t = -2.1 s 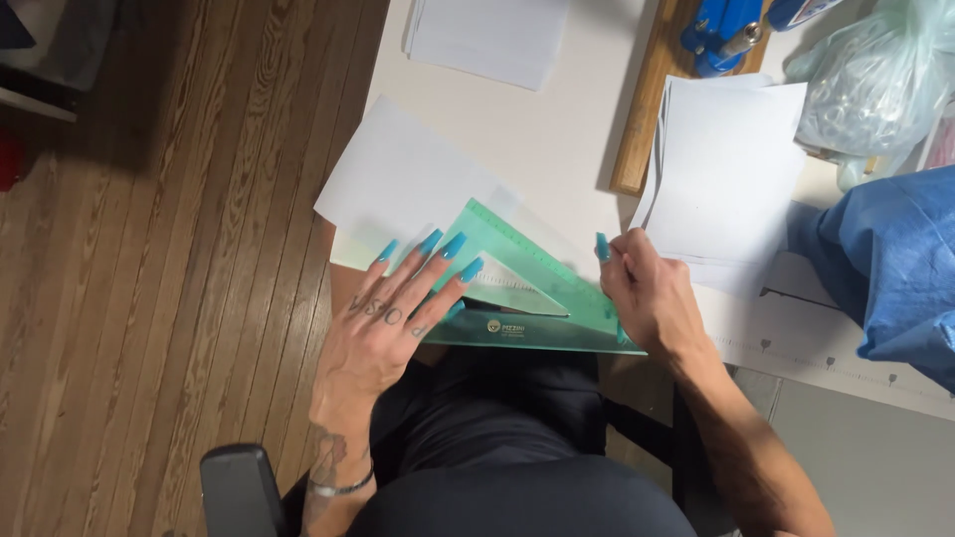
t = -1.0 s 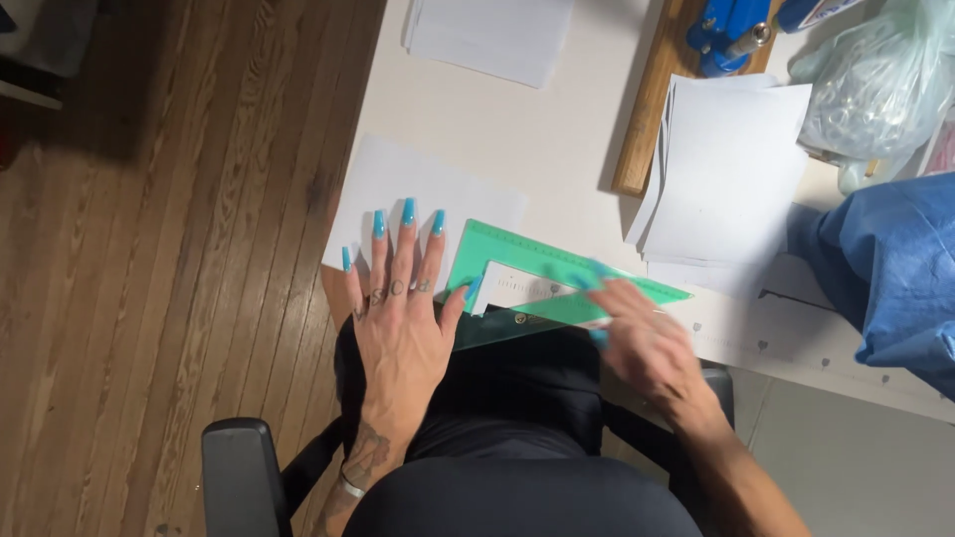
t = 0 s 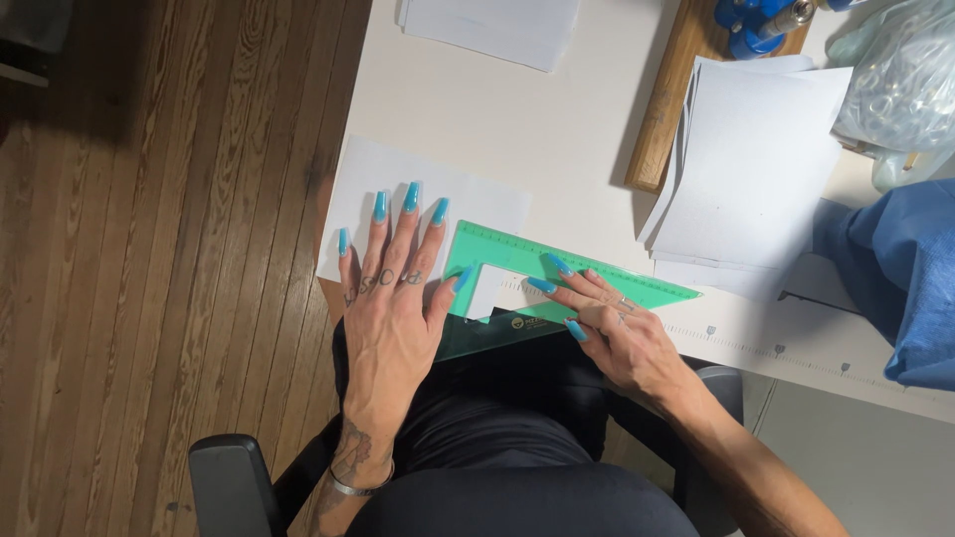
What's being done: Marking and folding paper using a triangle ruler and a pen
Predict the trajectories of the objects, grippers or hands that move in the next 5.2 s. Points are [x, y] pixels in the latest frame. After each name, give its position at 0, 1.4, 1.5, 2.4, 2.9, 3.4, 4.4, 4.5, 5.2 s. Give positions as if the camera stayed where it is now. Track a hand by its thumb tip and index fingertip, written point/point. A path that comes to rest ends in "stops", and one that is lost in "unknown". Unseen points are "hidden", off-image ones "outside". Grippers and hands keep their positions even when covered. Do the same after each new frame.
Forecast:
green triangle ruler: [531, 292] [532, 289] [531, 289] [530, 289] [531, 290] [532, 290] [530, 288] [529, 290] [510, 301]
left hand: [458, 280]/[439, 223] [457, 277]/[440, 221] [457, 277]/[440, 221] [457, 278]/[440, 221] [469, 291]/[449, 234] [473, 292]/[450, 235] [513, 345]/[504, 272] [512, 346]/[502, 275] [505, 362]/[486, 287]
right hand: [577, 321]/[570, 317] [578, 315]/[578, 314] [580, 315]/[576, 316] [578, 314]/[577, 318] [578, 315]/[571, 315] [581, 311]/[580, 317] [561, 318]/[567, 319] [559, 319]/[565, 319] [452, 223]/[470, 224]

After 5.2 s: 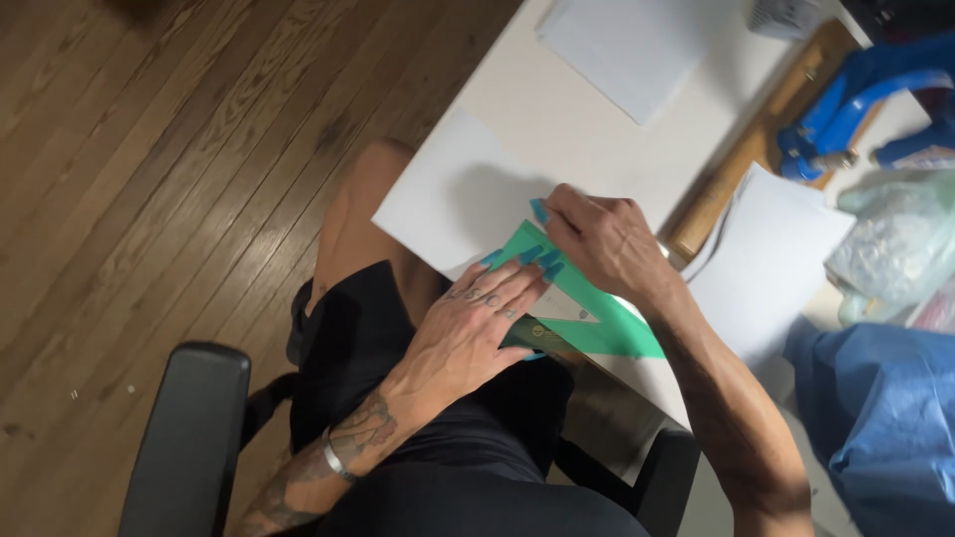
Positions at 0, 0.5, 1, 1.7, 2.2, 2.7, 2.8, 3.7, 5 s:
green triangle ruler: [560, 303] [559, 303] [559, 304] [561, 305] [559, 311] [576, 318] [574, 316] [581, 322] [577, 283]
white paper sheet: [472, 209] [472, 209] [472, 209] [472, 209] [472, 209] [510, 180] [515, 172] [553, 164] [553, 164]
small red marking chalk: hidden hidden hidden hidden [600, 207] [596, 163] [612, 161] [705, 347] [705, 319]
left hand: [529, 359]/[549, 282] [522, 357]/[541, 282] [522, 356]/[543, 282] [522, 357]/[545, 282] [526, 366]/[552, 290] [541, 365]/[560, 302] [537, 360]/[556, 296] [565, 371]/[566, 311] [586, 369]/[596, 304]
right hand: [547, 213]/[556, 220] [542, 220]/[544, 222] [534, 221]/[544, 224] [532, 222]/[545, 227] [610, 201]/[578, 218] [611, 159]/[592, 178] [629, 158]/[608, 171] [718, 339]/[699, 362] [715, 308]/[686, 324]

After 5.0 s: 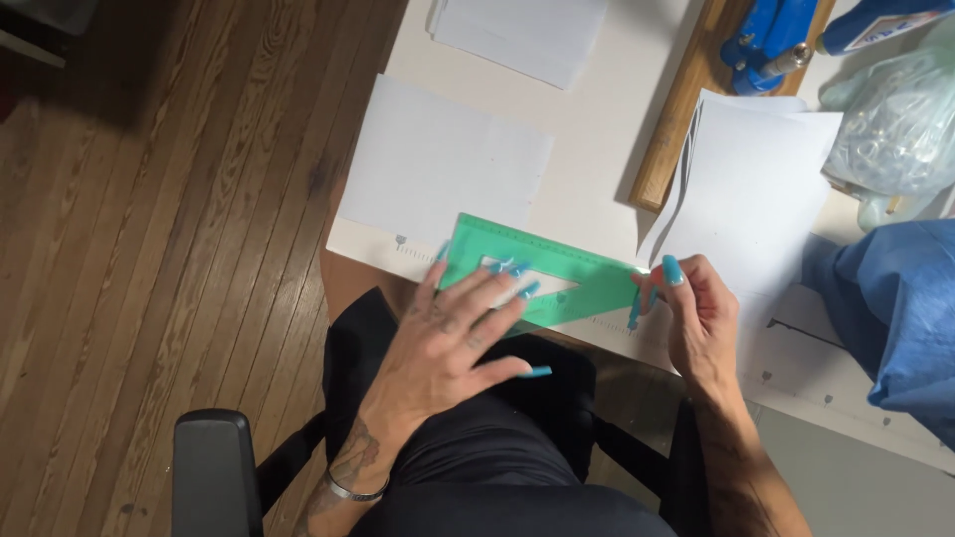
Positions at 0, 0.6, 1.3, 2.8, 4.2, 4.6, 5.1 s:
green triangle ruler: [516, 279] [517, 305] [523, 304] [519, 304] stops
white paper sheet: [445, 167] [436, 198] stops
small red marking chalk: [664, 279] hidden hidden hidden hidden hidden [535, 327]
left hand: [540, 366]/[530, 298] [468, 287]/[458, 224] [470, 290]/[445, 217] [471, 291]/[444, 216] [499, 358]/[496, 292] [496, 359]/[494, 293] [487, 368]/[491, 294]
right hand: [669, 266]/[649, 288] [537, 332]/[545, 341] [542, 326]/[547, 336] stops

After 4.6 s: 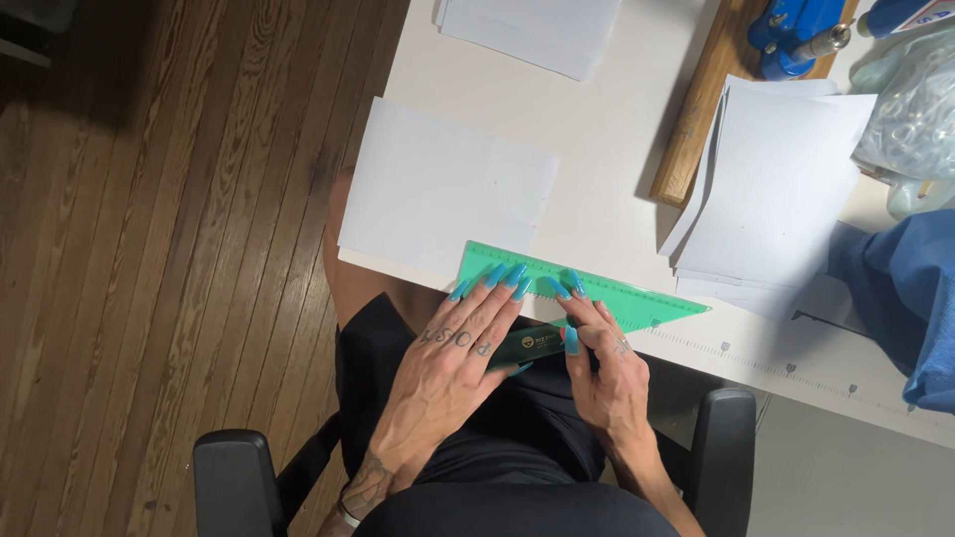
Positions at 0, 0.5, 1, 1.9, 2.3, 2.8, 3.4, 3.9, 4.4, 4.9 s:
green triangle ruler: [540, 310] [535, 310] [534, 312] [529, 327] [519, 333] stops
small red marking chalk: hidden [560, 333] [562, 336] hidden hidden hidden hidden hidden hidden [474, 238]
left hand: [520, 365]/[518, 300] [510, 373]/[515, 301] [502, 375]/[514, 301] [499, 379]/[513, 311] [506, 382]/[507, 311] stops
right hand: [572, 338]/[575, 346] [572, 338]/[573, 345] [573, 336]/[573, 344] [537, 237]/[541, 257] [469, 244]/[492, 250] [464, 251]/[484, 248] [471, 244]/[485, 248] [465, 254]/[486, 254] [470, 247]/[489, 260] [482, 237]/[486, 250]

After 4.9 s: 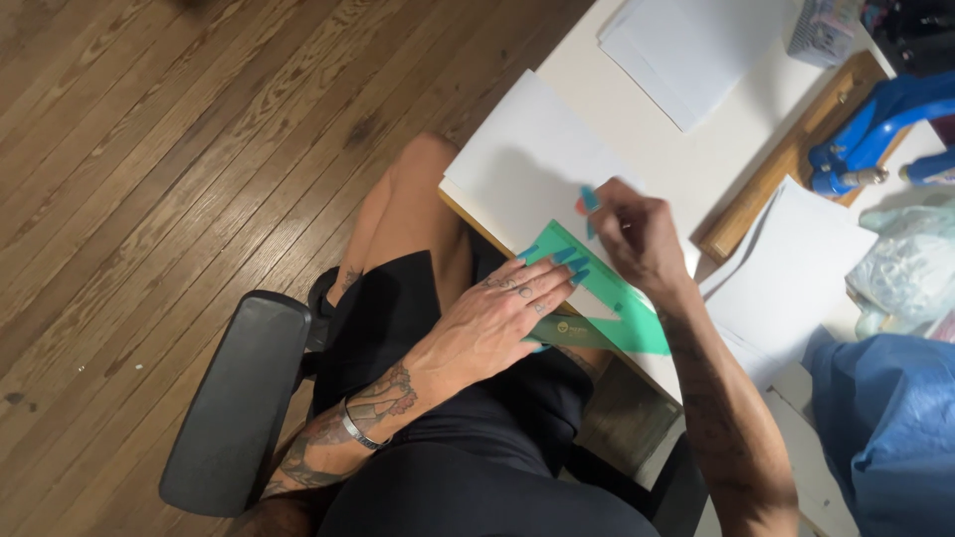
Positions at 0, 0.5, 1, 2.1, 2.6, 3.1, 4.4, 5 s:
green triangle ruler: [586, 303] [609, 305] [726, 302] [674, 243] [659, 237] [620, 236] [720, 12] [669, 47]
white paper sheet: [542, 182] [542, 182] [548, 185] [812, 298] [798, 287] stops
white paper sheet: [689, 48] [689, 48] [689, 48] [689, 48] [689, 48] [705, 26] outside [535, 64]
small red marking chalk: [582, 206] [675, 302] [766, 398] [805, 476] hidden hidden hidden hidden
left hand: [541, 351]/[575, 284] [576, 358]/[598, 294] [531, 164]/[464, 104] [894, 247]/[932, 227] [698, 4]/outside [725, 95]/[772, 15] outside [525, 108]/[509, 96]
right hand: [592, 206]/[586, 220] [726, 325]/[724, 334] [795, 405]/[769, 405] [855, 502]/[829, 487] [689, 412]/[666, 427] [631, 387]/[629, 415] [756, 166]/[741, 181] [655, 231]/[646, 240]

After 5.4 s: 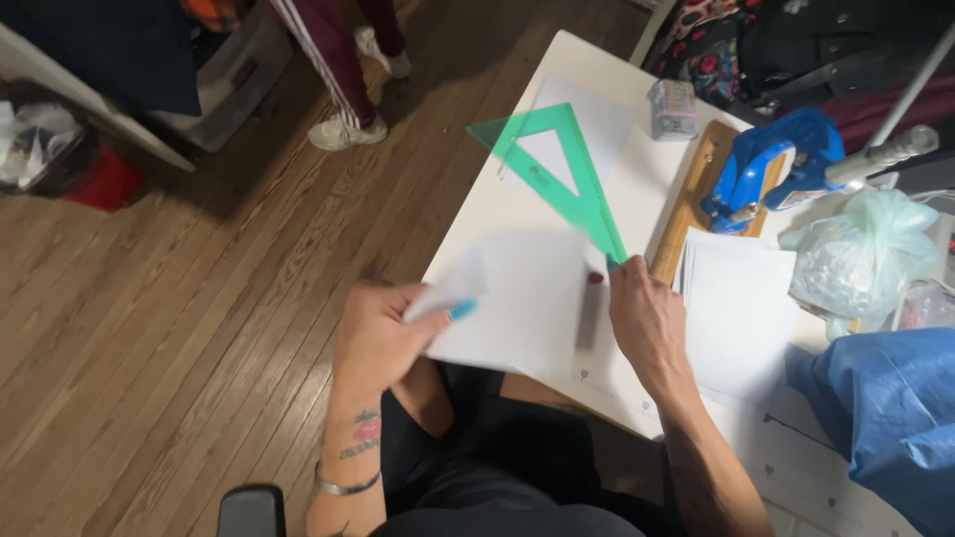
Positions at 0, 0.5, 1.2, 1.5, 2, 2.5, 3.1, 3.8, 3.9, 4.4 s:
white paper sheet: [507, 303] [583, 381] [561, 319] [560, 318] [560, 318] [564, 312] [561, 354] [576, 369] [568, 375] [564, 375]
left hand: [456, 323]/[452, 320] [527, 338]/[538, 331] [525, 285]/[526, 272] [533, 284]/[533, 276] [538, 282]/[536, 272] [541, 289]/[517, 325] [561, 311]/[544, 348] [586, 321]/[605, 316] [582, 324]/[601, 320] [576, 320]/[595, 327]
right hand: [615, 271]/[626, 284] [621, 363]/[649, 385] [602, 355]/[618, 348] [600, 355]/[616, 349] [598, 356]/[615, 351] [585, 374]/[579, 357] [660, 402]/[668, 339] [623, 322]/[608, 312] [619, 321]/[606, 315] [614, 323]/[601, 313]

